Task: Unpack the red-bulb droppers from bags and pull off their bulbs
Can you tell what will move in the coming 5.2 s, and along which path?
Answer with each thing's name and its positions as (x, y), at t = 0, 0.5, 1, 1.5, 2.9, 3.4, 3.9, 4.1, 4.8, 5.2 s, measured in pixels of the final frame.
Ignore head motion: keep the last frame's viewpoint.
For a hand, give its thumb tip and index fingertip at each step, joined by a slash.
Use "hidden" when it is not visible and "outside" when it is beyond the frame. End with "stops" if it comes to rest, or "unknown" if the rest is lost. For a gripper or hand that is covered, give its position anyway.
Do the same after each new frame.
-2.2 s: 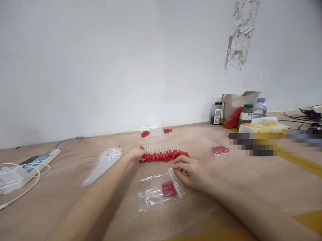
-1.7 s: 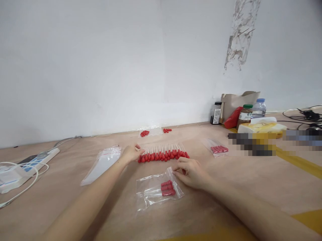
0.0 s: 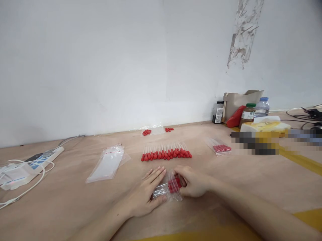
clear zip bag: (164, 189) (164, 190) (164, 189) (163, 189) (155, 193) (155, 193) (155, 193) (155, 193) (155, 193) (161, 192)
bunch of red-bulb droppers: (170, 187) (176, 184) (184, 170) (184, 153) (137, 154) (135, 155) (141, 155) stops
left hand: (165, 198)/(166, 171) (165, 199)/(170, 176) (160, 202)/(166, 176) (161, 200)/(168, 176) (145, 152)/(139, 154) (144, 152)/(135, 154) (152, 150)/(142, 151) (150, 150)/(140, 151) (146, 156)/(145, 158) (159, 191)/(164, 176)
right hand: (181, 192)/(176, 184) (184, 192)/(178, 185) (189, 171)/(183, 167) (189, 150)/(187, 148) (173, 176)/(169, 172) (173, 176)/(169, 173) (173, 176)/(169, 173) (174, 177)/(169, 174) (172, 184)/(168, 177) (174, 193)/(169, 191)

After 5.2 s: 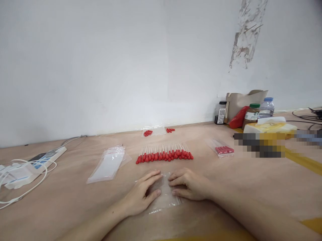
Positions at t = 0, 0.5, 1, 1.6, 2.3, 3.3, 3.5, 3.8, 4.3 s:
clear zip bag: (161, 194) (157, 201) (113, 164) (107, 167) stops
clear zip bag: (221, 148) (218, 146) (221, 145) (163, 191) (162, 189) (160, 193) stops
small bunch of red-bulb droppers: (226, 149) (223, 149) (221, 148) (166, 181) (165, 183) (164, 181) (164, 181) (164, 181) (165, 183)
small bunch of red-bulb droppers: (220, 150) (220, 150) (220, 153) (166, 196) (164, 191) stops
left hand: (159, 193)/(165, 177) (158, 187)/(153, 185) (108, 161)/(103, 159) (158, 192)/(164, 177) (168, 177)/(176, 172) (168, 172)/(170, 175) (167, 172)/(169, 175) (167, 171)/(169, 174) (172, 173)/(170, 177)
right hand: (174, 195)/(170, 193) (216, 143)/(225, 140) (219, 145)/(224, 146) (170, 185)/(169, 179) (172, 180)/(178, 168) (170, 175)/(173, 168) (175, 178)/(174, 167) (173, 175)/(175, 168) (171, 176)/(176, 181)

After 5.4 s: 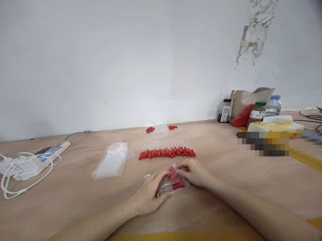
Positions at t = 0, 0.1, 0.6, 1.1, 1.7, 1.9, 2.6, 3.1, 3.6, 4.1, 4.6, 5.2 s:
small bunch of red-bulb droppers: (171, 175) (170, 174) (171, 176) (172, 177) (174, 171) (177, 166) (198, 142) (194, 148) (192, 150) stops
small bunch of red-bulb droppers: (174, 186) (172, 183) (172, 180) (171, 180) (171, 179) (171, 179) (171, 180) (171, 180) (170, 181) (171, 184) (177, 182) (204, 137)
left hand: (168, 194)/(171, 172) (166, 190)/(171, 172) (166, 186)/(170, 173) (166, 184)/(169, 173) (164, 175)/(166, 173) (164, 176)/(165, 173) (163, 178)/(166, 175) (164, 178)/(167, 175) (164, 179)/(166, 175) (166, 190)/(172, 174) (167, 192)/(173, 174) (166, 197)/(177, 185)
right hand: (179, 171)/(174, 172) (178, 168)/(173, 168) (177, 173)/(171, 174) (176, 181)/(177, 177) (178, 176)/(173, 169) (179, 169)/(176, 167) (201, 144)/(197, 142) (195, 151)/(193, 146) (194, 149)/(194, 148) (178, 190)/(177, 183) (182, 190)/(180, 183) (209, 136)/(205, 134)

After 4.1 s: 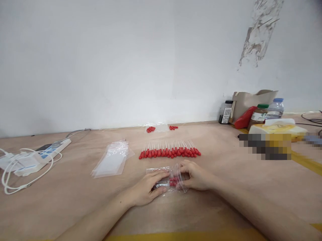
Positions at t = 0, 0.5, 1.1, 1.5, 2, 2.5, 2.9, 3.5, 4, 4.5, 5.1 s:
clear zip bag: (168, 181) (168, 182) (170, 186) (167, 187) (164, 184) (117, 158) (111, 161) stops
small bunch of red-bulb droppers: (171, 183) (177, 182) (205, 138) (194, 147) (195, 149) (194, 149) (192, 150) (192, 147) stops
red dropper bulb: hidden hidden hidden hidden hidden hidden hidden (141, 155) (152, 152) (152, 154) (159, 167)
clear dropper tube: hidden hidden hidden hidden hidden hidden hidden (144, 147) (153, 148) (162, 149) (170, 168)
left hand: (166, 190)/(172, 174) (167, 192)/(173, 174) (166, 196)/(178, 185) (159, 176)/(161, 173) (157, 173)/(153, 174) (114, 158)/(114, 155) (137, 159)/(140, 152) (155, 178)/(159, 171) (161, 157)/(161, 152) (152, 158)/(154, 154) (159, 172)/(162, 165)
right hand: (178, 190)/(177, 183) (182, 190)/(181, 183) (211, 137)/(207, 135) (196, 150)/(190, 147) (196, 149)/(193, 148) (196, 150)/(194, 149) (190, 161)/(186, 161) (177, 181)/(167, 171) (177, 180)/(168, 170) (180, 165)/(175, 155) (170, 168)/(168, 167)

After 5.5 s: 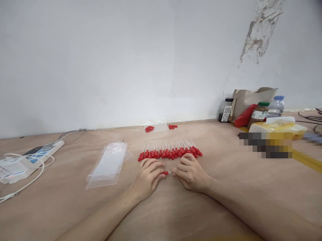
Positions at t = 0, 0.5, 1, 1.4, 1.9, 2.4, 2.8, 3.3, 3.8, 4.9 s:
red dropper bulb: (164, 173) (155, 171) (145, 164) (148, 167) stops
clear dropper tube: (173, 173) (179, 169) (184, 159) (183, 167) (185, 170) stops
red dropper bulb: hidden hidden hidden hidden (143, 156) (143, 156) (150, 155) (154, 152) (165, 169) (167, 175)
clear dropper tube: hidden hidden hidden hidden (145, 148) (145, 148) (152, 147) (161, 145) (175, 169) (175, 175)
left hand: (164, 174)/(167, 172) (156, 173)/(160, 174) (144, 167)/(149, 162) (150, 170)/(150, 169) (151, 171)/(148, 167) (150, 167)/(146, 161) (157, 156)/(154, 152) (154, 154)/(157, 153) (160, 170)/(165, 166) (166, 177)/(171, 174)
right hand: (175, 172)/(173, 172) (182, 169)/(180, 170) (189, 163)/(187, 165) (182, 171)/(184, 169) (180, 181)/(180, 165) (187, 177)/(183, 164) (189, 161)/(189, 163) (188, 159)/(185, 156) (179, 173)/(172, 162) (179, 175)/(173, 173)

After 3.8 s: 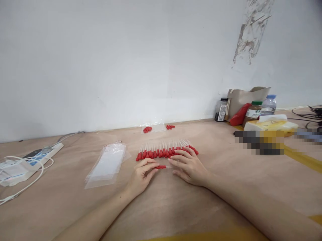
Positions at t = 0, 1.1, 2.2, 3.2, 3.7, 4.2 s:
red dropper bulb: (161, 167) (164, 174) (136, 163) (144, 165) stops
clear dropper tube: (171, 167) (171, 174) (183, 157) (183, 166) stops
red-bulb dropper: hidden hidden (140, 155) (140, 155) (140, 155) (149, 152)
left hand: (156, 169)/(161, 165) (163, 176)/(167, 172) (135, 165)/(137, 161) (143, 165)/(141, 165) (146, 158)/(145, 155) (153, 152)/(150, 156)
right hand: (175, 172)/(169, 161) (175, 173)/(169, 172) (190, 159)/(189, 160) (178, 175)/(178, 166) (183, 173)/(179, 161) (189, 152)/(187, 156)

